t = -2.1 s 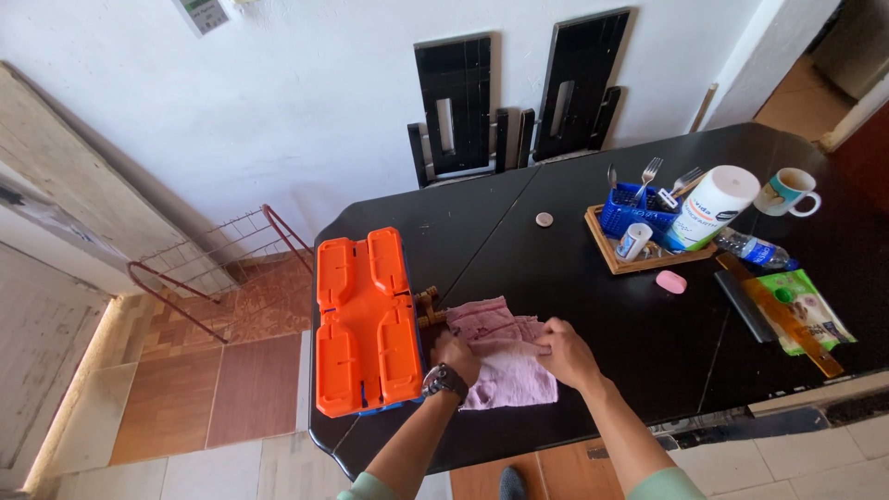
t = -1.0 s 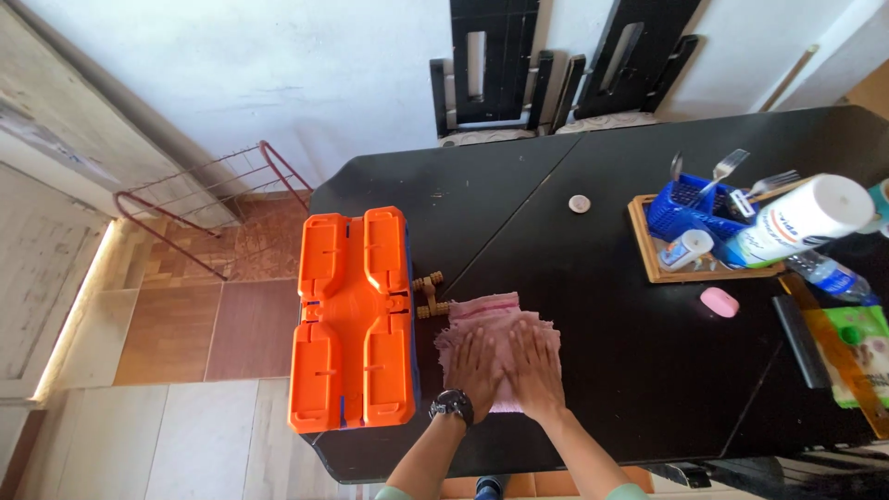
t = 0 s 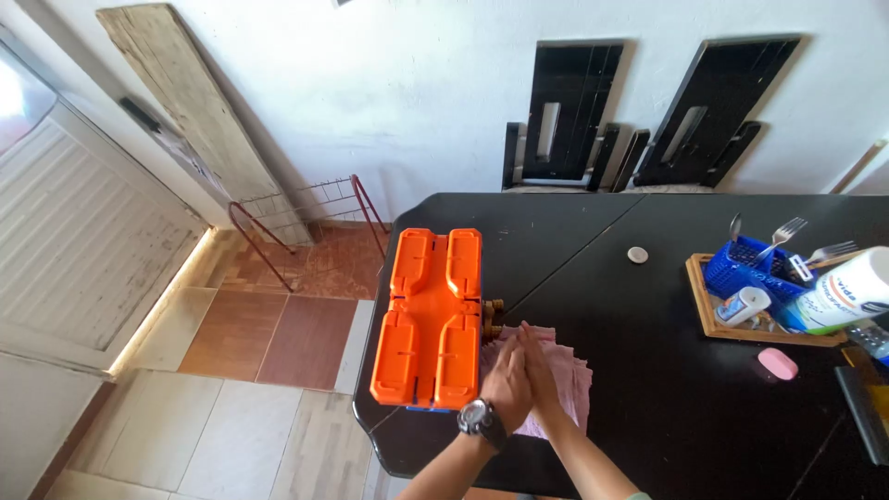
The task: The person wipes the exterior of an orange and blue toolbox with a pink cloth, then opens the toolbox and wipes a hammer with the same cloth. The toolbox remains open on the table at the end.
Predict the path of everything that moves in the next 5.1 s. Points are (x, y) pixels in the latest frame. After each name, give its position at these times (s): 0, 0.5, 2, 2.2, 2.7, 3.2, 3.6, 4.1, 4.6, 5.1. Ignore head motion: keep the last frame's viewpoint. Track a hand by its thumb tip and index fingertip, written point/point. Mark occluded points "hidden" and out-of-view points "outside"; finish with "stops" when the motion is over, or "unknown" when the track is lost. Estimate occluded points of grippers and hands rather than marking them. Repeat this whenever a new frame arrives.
orange and blue toolbox: (431, 318) (431, 318) (430, 338) (426, 346) (425, 354) (421, 329) (429, 299) (440, 296) stops
left hand: (520, 364)/(524, 340) (440, 357)/(428, 322) (399, 344)/(388, 347) (382, 322)/(384, 329) (372, 254)/(374, 250) (409, 198)/(383, 178) (398, 151)/(391, 141) (403, 167)/(409, 182) (422, 209)/(418, 210) (416, 227)/(414, 223)
right hand: (515, 351)/(520, 322) (473, 350)/(484, 325) (468, 363)/(463, 347) (478, 340)/(461, 324) (530, 274)/(508, 253) (512, 196)/(497, 195) (488, 153)/(491, 149) (478, 166)/(484, 164) (451, 194)/(471, 182) (467, 214)/(480, 205)

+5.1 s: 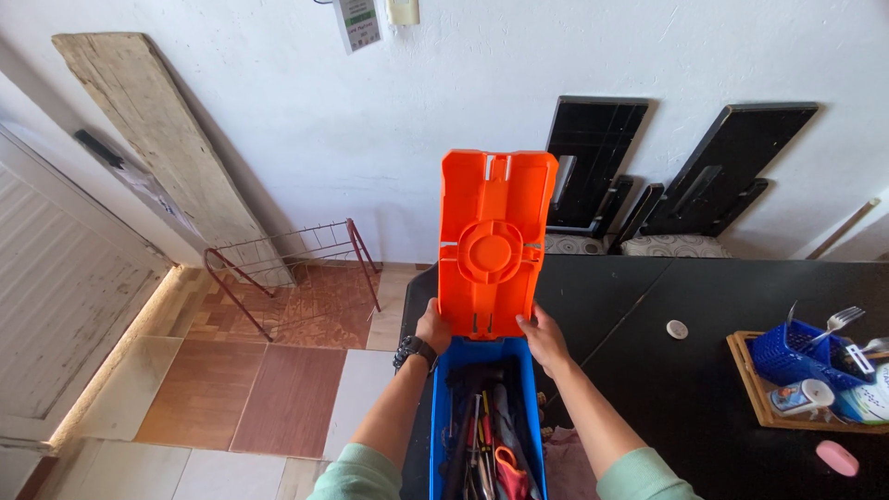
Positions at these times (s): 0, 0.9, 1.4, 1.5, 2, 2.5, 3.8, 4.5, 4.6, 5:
orange and blue toolbox: (483, 404) (485, 398) (489, 399) (489, 401) (495, 419) (505, 439) (514, 472) stops
metal claw hammer: (457, 426) (457, 426) (457, 426) (457, 426) (457, 426) (457, 426) (457, 426) (484, 409) stops
left hand: (446, 318)/(444, 312) (444, 324)/(452, 316) (449, 322)/(452, 309) (454, 322)/(447, 307) (456, 359)/(444, 337) (458, 398)/(449, 368) (496, 428)/(493, 415) (500, 445)/(479, 426) (497, 445)/(476, 429) (495, 438)/(480, 436)
right hand: (514, 313)/(524, 297) (515, 321)/(526, 300) (515, 328)/(525, 303) (516, 335)/(528, 305) (528, 379)/(538, 347) (545, 425)/(551, 388) (558, 451)/(545, 426) (547, 449)/(536, 428) stops

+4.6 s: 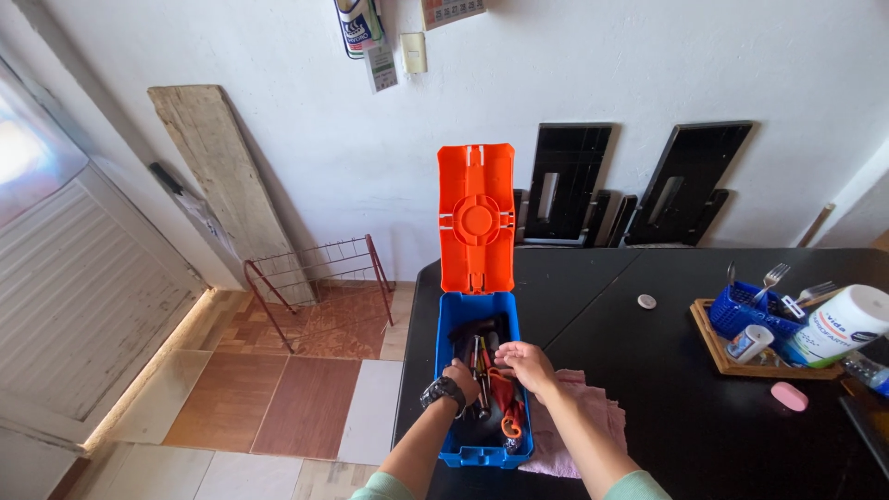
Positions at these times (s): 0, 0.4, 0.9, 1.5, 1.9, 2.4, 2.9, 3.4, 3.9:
pink cloth: (572, 424) (572, 424) (572, 424) (572, 424) (572, 424) (534, 418) (547, 408) (557, 350) (579, 332)
metal claw hammer: (461, 354) (465, 353) (469, 334) (518, 368) (587, 382) (641, 390) (645, 385) (651, 377) (629, 366)
left hand: (474, 380)/(457, 368) (471, 373)/(459, 372) (472, 368)/(463, 354) (506, 417)/(501, 392) (575, 429)/(580, 404) (559, 466)/(554, 470) (584, 427)/(564, 419) (567, 332)/(568, 322) (642, 328)/(611, 284)
right hand: (505, 357)/(499, 346) (503, 356)/(496, 346) (483, 351)/(482, 338) (521, 356)/(519, 347) (591, 371)/(589, 358) (647, 375)/(644, 359) (649, 372)/(644, 354) (645, 355)/(634, 345) (622, 371)/(616, 353)

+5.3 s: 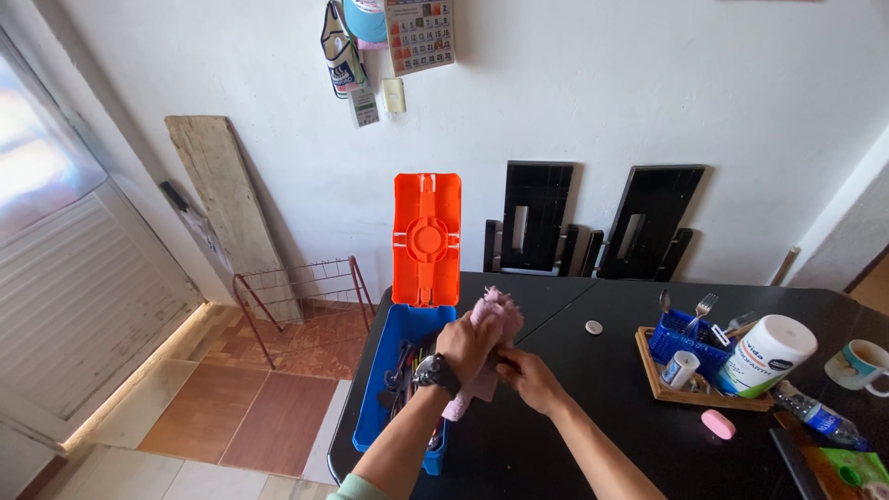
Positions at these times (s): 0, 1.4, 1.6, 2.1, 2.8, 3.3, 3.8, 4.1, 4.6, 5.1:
pink cloth: (486, 344) (476, 361) (473, 352) (491, 374) (490, 332) (488, 330) (468, 342) (480, 363) (495, 380) (510, 388)
metal claw hammer: (501, 357) (514, 351) (517, 350) (504, 368) (481, 332) (481, 329) (465, 338) (469, 335) (485, 346) (512, 326)
left hand: (496, 315)/(485, 334) (425, 307)/(447, 324) (458, 321)/(473, 340) (496, 318)/(500, 342) (450, 296)/(467, 305) (450, 289)/(466, 303) (421, 297)/(445, 309) (474, 306)/(480, 321) (509, 328)/(492, 336) (530, 336)/(514, 339)
right hand: (496, 368)/(483, 356) (508, 327)/(501, 320) (512, 321)/(508, 319) (484, 343)/(483, 336) (490, 350)/(484, 361) (486, 358)/(488, 349) (468, 366)/(466, 366) (473, 359)/(475, 335) (490, 307)/(479, 317) (516, 287)/(502, 285)

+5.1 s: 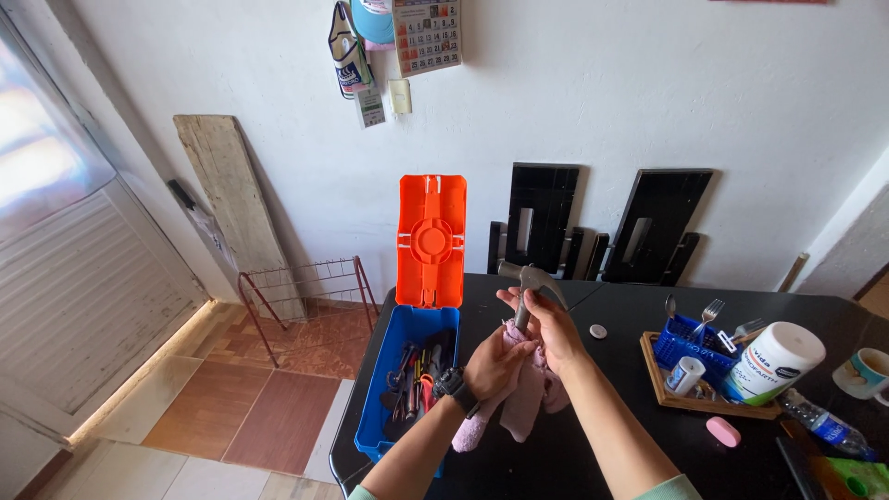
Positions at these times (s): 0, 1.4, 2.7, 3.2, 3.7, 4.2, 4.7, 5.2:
pink cloth: (515, 392) (506, 417) (492, 416) (495, 405) (486, 383) (479, 327) (471, 370) (478, 368)
metal claw hammer: (520, 329) (539, 315) (543, 316) (551, 318) (564, 320) (538, 353) (501, 357) (522, 356)
left hand: (538, 339)/(521, 342) (525, 361)/(521, 376) (492, 337)/(500, 364) (517, 379)/(499, 344) (475, 342)/(477, 343) (424, 294)/(451, 302) (455, 296)/(466, 314) (434, 308)/(451, 317)
right hand: (524, 290)/(510, 287) (542, 296)/(541, 281) (546, 309)/(541, 290) (562, 301)/(558, 283) (567, 303)/(563, 289) (507, 344)/(516, 322) (499, 369)/(499, 339) (519, 363)/(517, 340)

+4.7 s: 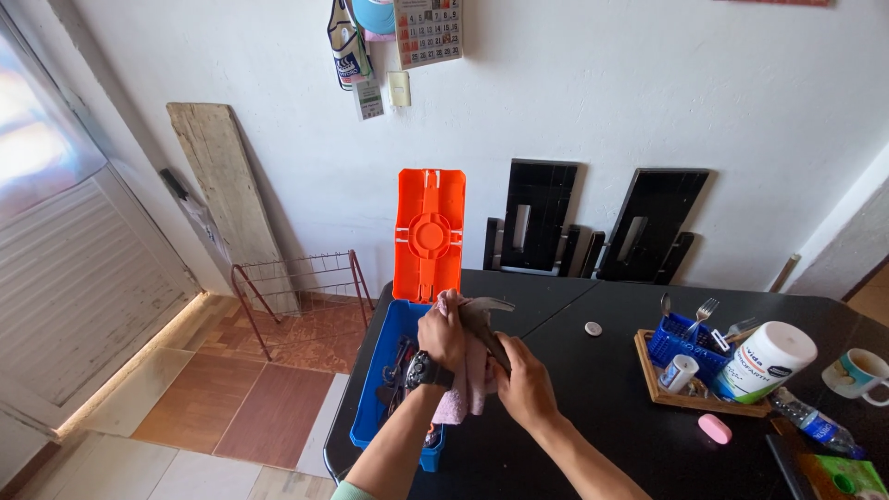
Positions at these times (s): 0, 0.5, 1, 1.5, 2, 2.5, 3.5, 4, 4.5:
pink cloth: (467, 367) (473, 364) (483, 376) (513, 447) (528, 466) (525, 476) (530, 485) outside outside
metal claw hammer: (496, 353) (517, 352) (539, 360) (537, 365) (546, 384) (542, 389) (548, 398) (547, 407) (545, 409)
left hand: (450, 292)/(461, 310) (428, 304)/(446, 313) (445, 318)/(466, 328) (536, 388)/(528, 407) (560, 437)/(541, 433) (545, 437)/(544, 431) (557, 441)/(544, 445) (552, 466)/(540, 473) (543, 475)/(547, 477)
right hand: (494, 364)/(494, 335) (513, 359)/(512, 336) (528, 341)/(526, 333) (532, 357)/(528, 352) (543, 382)/(538, 371) (542, 402)/(536, 393) (549, 412)/(547, 412) (551, 459)/(553, 449) (555, 456)/(553, 458)

